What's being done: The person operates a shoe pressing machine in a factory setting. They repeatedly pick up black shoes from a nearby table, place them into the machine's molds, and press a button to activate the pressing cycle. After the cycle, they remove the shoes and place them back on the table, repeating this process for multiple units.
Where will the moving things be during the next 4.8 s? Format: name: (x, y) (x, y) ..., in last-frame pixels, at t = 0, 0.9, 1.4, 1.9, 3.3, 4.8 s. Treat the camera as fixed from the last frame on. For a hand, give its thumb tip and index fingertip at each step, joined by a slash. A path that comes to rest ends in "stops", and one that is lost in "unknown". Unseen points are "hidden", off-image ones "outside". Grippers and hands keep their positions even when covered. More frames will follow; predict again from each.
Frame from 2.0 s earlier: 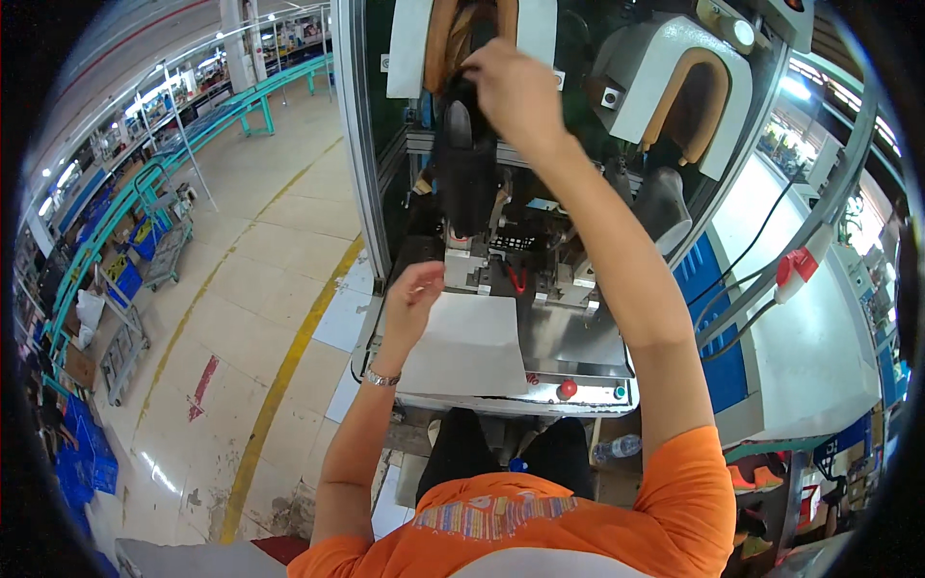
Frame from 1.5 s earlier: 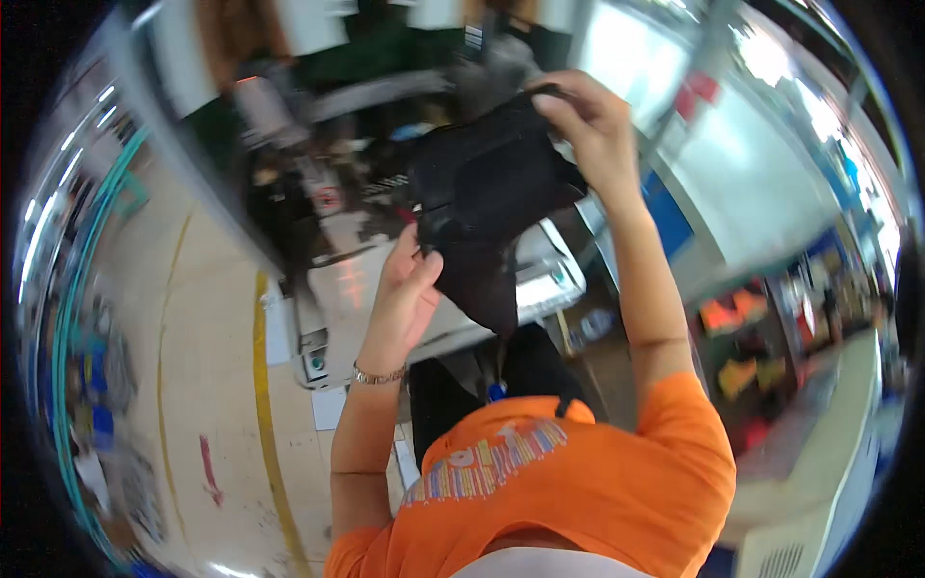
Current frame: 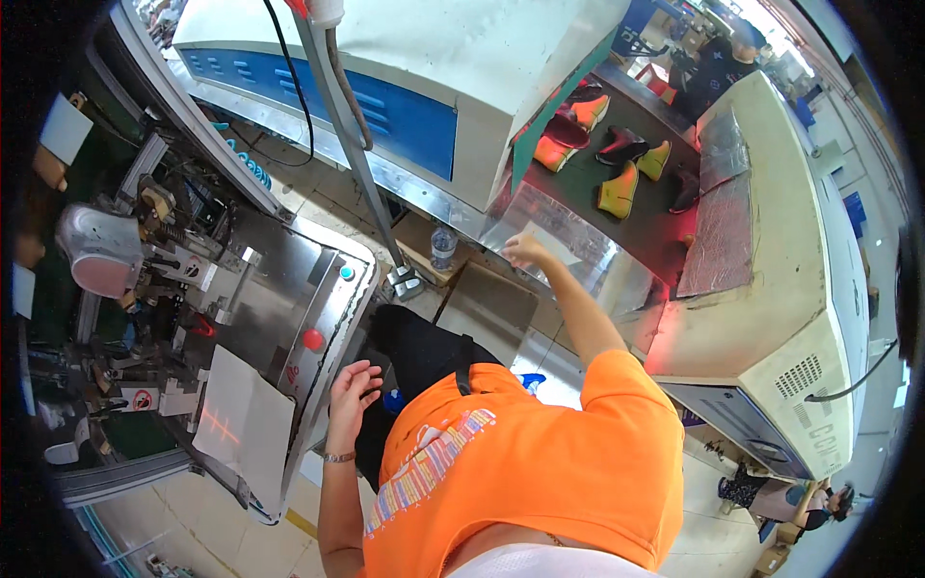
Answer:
black leather boot upper: hidden (687, 258) (669, 240) (610, 222) (114, 255) (98, 253)
left hand: (365, 373)/(366, 364) (347, 390)/(345, 379) (355, 382)/(355, 373) (430, 330)/(429, 305) (61, 281)/(64, 261) (188, 299)/(128, 268)
right hand: (504, 252)/(504, 250) (654, 288)/(674, 295) (664, 261)/(674, 257) (655, 215)/(656, 216) (106, 167)/(102, 170) (194, 236)/(187, 255)

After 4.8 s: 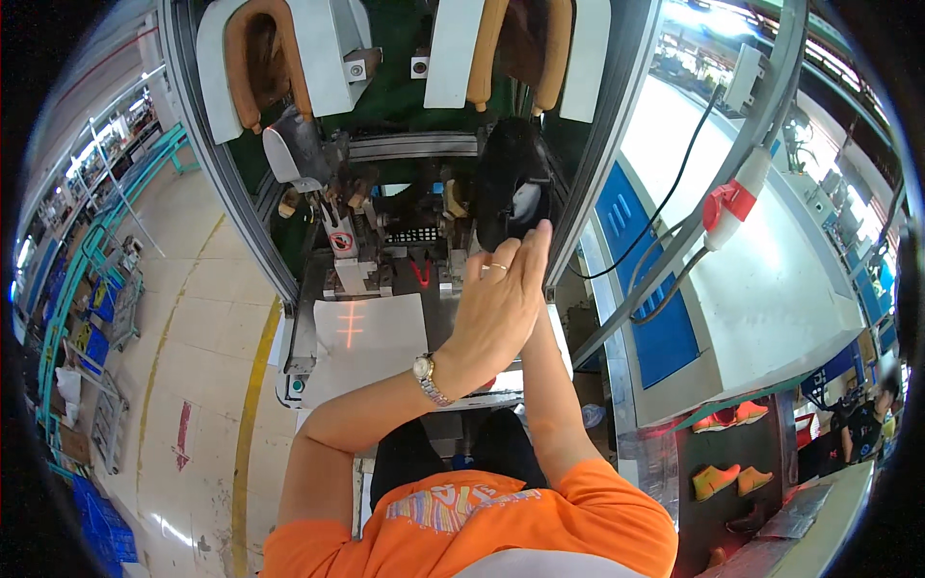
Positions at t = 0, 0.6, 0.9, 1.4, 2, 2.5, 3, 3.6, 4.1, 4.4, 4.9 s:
black leather boot upper: (512, 181) (514, 182) (514, 181) (512, 182) (520, 161) stops
black leather boot upper: hidden hidden hidden hidden hidden hidden hidden hidden (698, 526) (697, 523) (709, 463)
left hand: (535, 290)/(546, 233) (534, 288)/(549, 240) (528, 291)/(545, 246) (523, 297)/(541, 251) (484, 457)/(503, 441) (448, 457)/(460, 446) (481, 451)/(490, 441) (486, 441)/(499, 421) (437, 443)/(442, 435) (459, 443)/(467, 434) (578, 483)/(599, 438)
right hand: (518, 241)/(500, 242) (513, 256)/(504, 254) (506, 256)/(498, 252) (488, 265)/(486, 260) (553, 371)/(573, 356) (546, 387)/(565, 375) (566, 360)/(565, 362) (567, 368)/(572, 367) (680, 544)/(677, 543) (710, 531)/(704, 527) (703, 515)/(715, 505)

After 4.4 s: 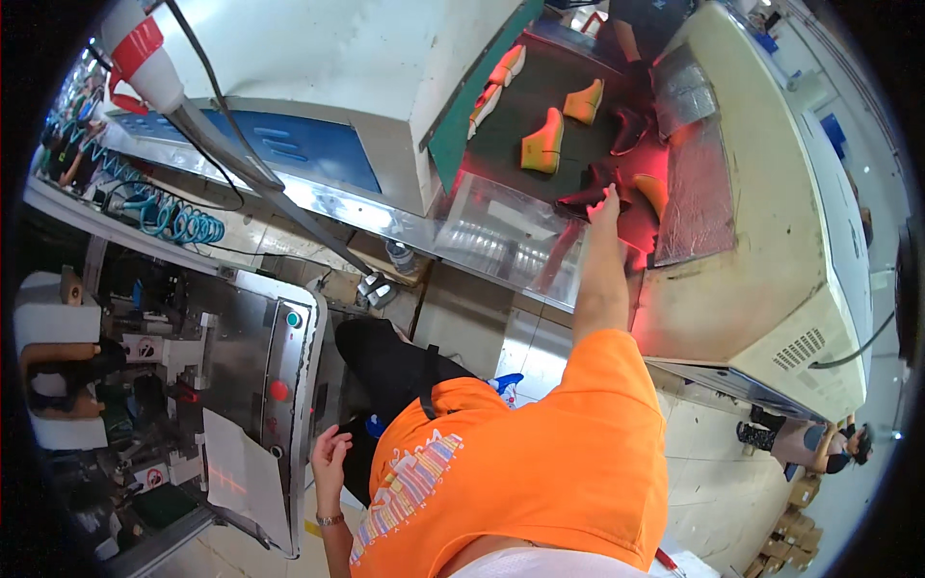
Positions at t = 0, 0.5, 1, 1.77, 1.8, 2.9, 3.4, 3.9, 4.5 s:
black leather boot upper: (593, 191) (476, 215) (197, 529) (113, 519) (113, 518) (105, 517) (96, 495) stops
left hand: (343, 443)/(337, 428) (389, 410)/(352, 350) (230, 543)/(203, 518) unknown
right hand: (613, 183)/(604, 183) (554, 263)/(555, 231) (177, 503)/(167, 492) unknown

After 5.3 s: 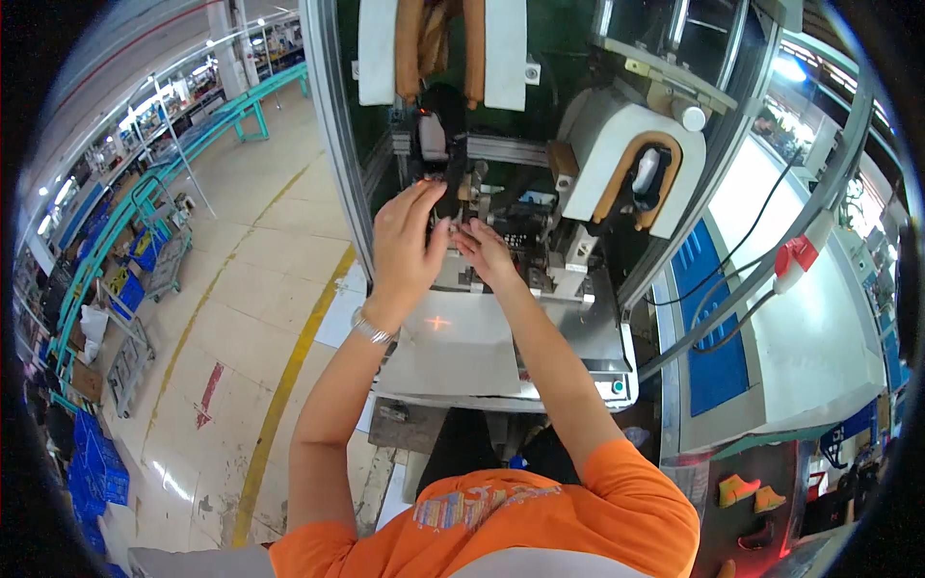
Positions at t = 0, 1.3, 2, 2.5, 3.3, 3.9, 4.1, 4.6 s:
black leather boot upper: (645, 179) (645, 179) (645, 179) (648, 346) (720, 483) hidden hidden hidden
black leather boot upper: (442, 142) (426, 152) stops
left hand: (432, 223)/(433, 199) (403, 227)/(401, 202) (351, 350)/(328, 329) (641, 393)/(622, 335) (584, 438)/(584, 442) (487, 408)/(493, 423) (412, 377)/(415, 394) (400, 377)/(406, 386)
right hand: (475, 226)/(468, 227) (471, 251)/(468, 252) (680, 248)/(692, 225) (671, 359)/(679, 329) (730, 490)/(730, 491) (720, 514)/(723, 517) (742, 513)/(743, 518) (761, 530)/(759, 528)

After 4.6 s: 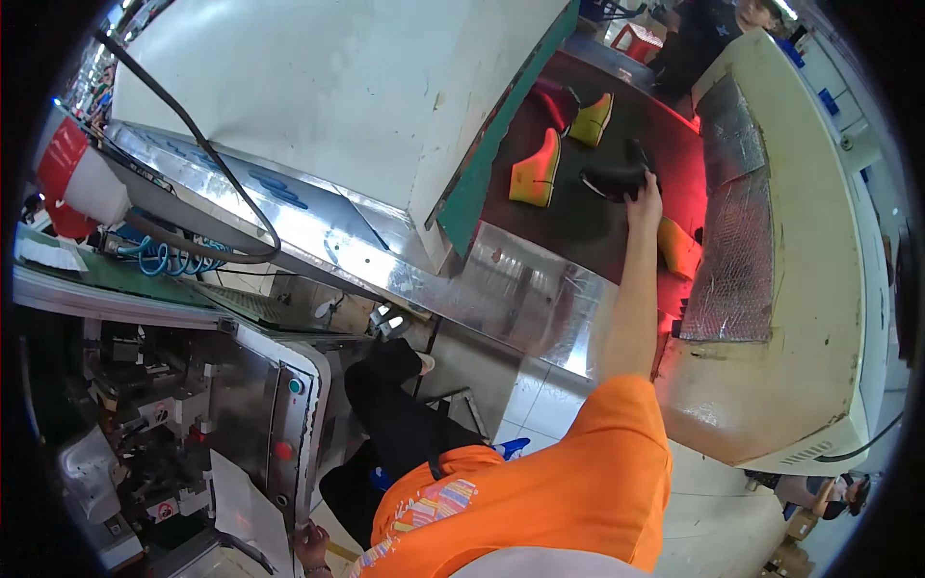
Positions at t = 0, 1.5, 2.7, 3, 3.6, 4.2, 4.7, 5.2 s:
black leather boot upper: (619, 176) outside hidden hidden (92, 513) (89, 494) hidden hidden
left hand: (293, 532)/(302, 526) (128, 526)/(122, 502) (134, 531)/(102, 523) (152, 506)/(112, 496) (162, 495)/(122, 484) (170, 501)/(130, 487) (168, 508)/(131, 501) (277, 572)/(269, 576)
right hand: (651, 177)/(645, 172) (124, 485)/(120, 486) (151, 439)/(145, 438) (142, 437)/(133, 432) (152, 389)/(151, 392) (160, 372)/(163, 381) (157, 407)/(158, 405) (317, 341)/(305, 305)

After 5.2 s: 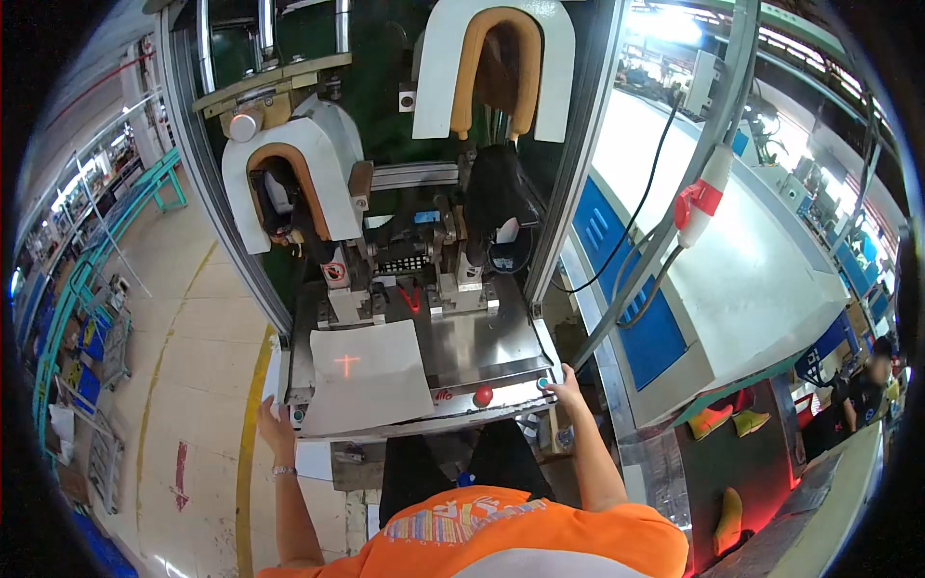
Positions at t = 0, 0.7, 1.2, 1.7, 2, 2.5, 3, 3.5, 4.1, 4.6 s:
black leather boot upper: (286, 202) (286, 202) (286, 202) (286, 202) (286, 202) (280, 206) (295, 292) (510, 380) (606, 426) (608, 469)
left hand: (283, 406)/(273, 397) (282, 418)/(286, 424) (282, 419)/(286, 425) (269, 413)/(262, 407) (268, 382)/(269, 372) (298, 378)/(296, 367) (257, 358)/(276, 340) (464, 383)/(480, 374) (571, 450)/(580, 435) (590, 438)/(592, 447)
right hand: (548, 383)/(565, 361) (554, 371)/(566, 366) (557, 374)/(568, 368) (555, 373)/(566, 366) (457, 319)/(453, 312) (275, 179)/(274, 161) (350, 192)/(347, 184) (573, 351)/(573, 342) (656, 397)/(663, 383) (628, 503)/(635, 483)

